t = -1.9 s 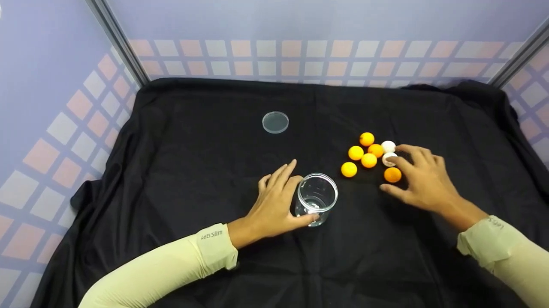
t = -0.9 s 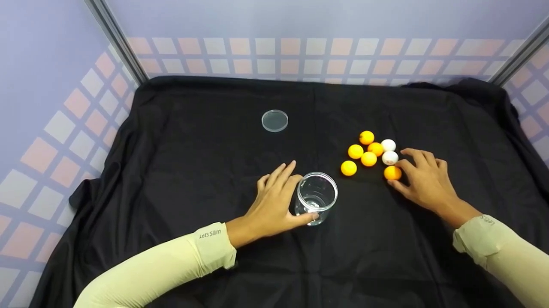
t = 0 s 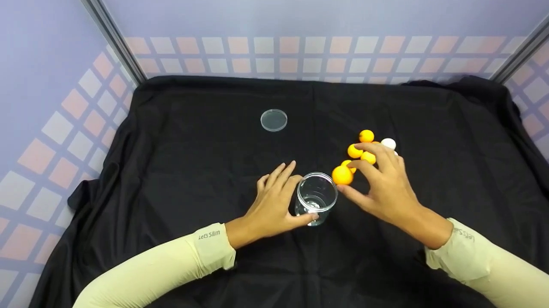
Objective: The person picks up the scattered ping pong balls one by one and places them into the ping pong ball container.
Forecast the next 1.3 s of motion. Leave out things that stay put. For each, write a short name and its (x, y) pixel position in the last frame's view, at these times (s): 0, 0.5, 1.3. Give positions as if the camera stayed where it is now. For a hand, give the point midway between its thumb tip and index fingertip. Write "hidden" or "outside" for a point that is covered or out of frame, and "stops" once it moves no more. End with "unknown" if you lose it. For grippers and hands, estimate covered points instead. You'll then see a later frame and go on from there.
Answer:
orange ping pong ball: (342, 175) (320, 186) (320, 190)
right hand: (342, 174) (321, 183) (320, 186)

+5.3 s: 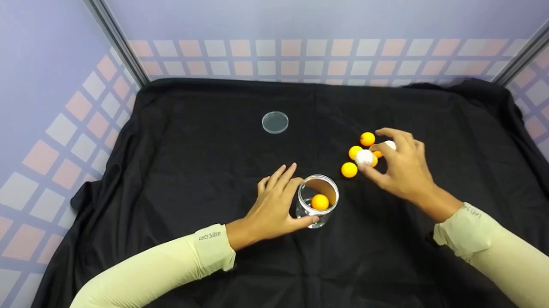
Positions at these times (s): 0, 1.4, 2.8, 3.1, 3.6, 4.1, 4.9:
white ping pong ball: (365, 159) (321, 190) (310, 212) stops
right hand: (363, 156) (321, 187) (334, 168) (345, 157) (349, 158) (349, 163) (348, 167)

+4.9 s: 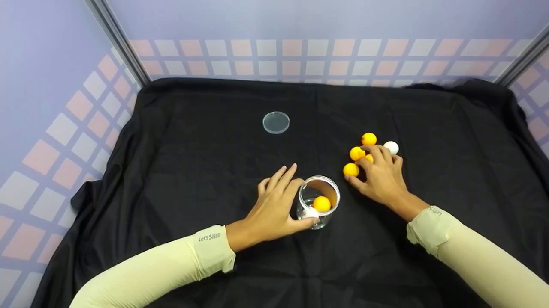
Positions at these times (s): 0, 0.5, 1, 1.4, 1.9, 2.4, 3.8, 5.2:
orange ping pong ball: (351, 171) (355, 169) (345, 170) (323, 191) (320, 192) (311, 198) stops
right hand: (349, 168) (353, 166) (343, 168) (322, 187) (319, 190) (318, 187) (373, 138) (391, 141)

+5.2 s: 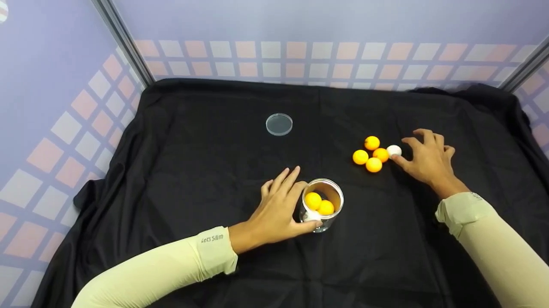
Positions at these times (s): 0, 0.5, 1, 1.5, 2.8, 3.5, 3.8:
white ping pong ball: (394, 151) (394, 152) (396, 152) (393, 145) (331, 194) (330, 198) (330, 198)
right hand: (394, 145) (391, 149) (393, 149) (391, 144) (329, 192) (329, 196) (329, 196)

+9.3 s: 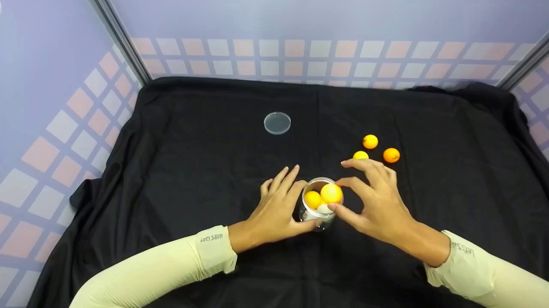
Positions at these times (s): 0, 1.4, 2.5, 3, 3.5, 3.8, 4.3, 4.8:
right hand: (331, 191) (333, 189) (377, 145) (390, 143) (388, 151) (387, 152) (388, 152) (387, 148)

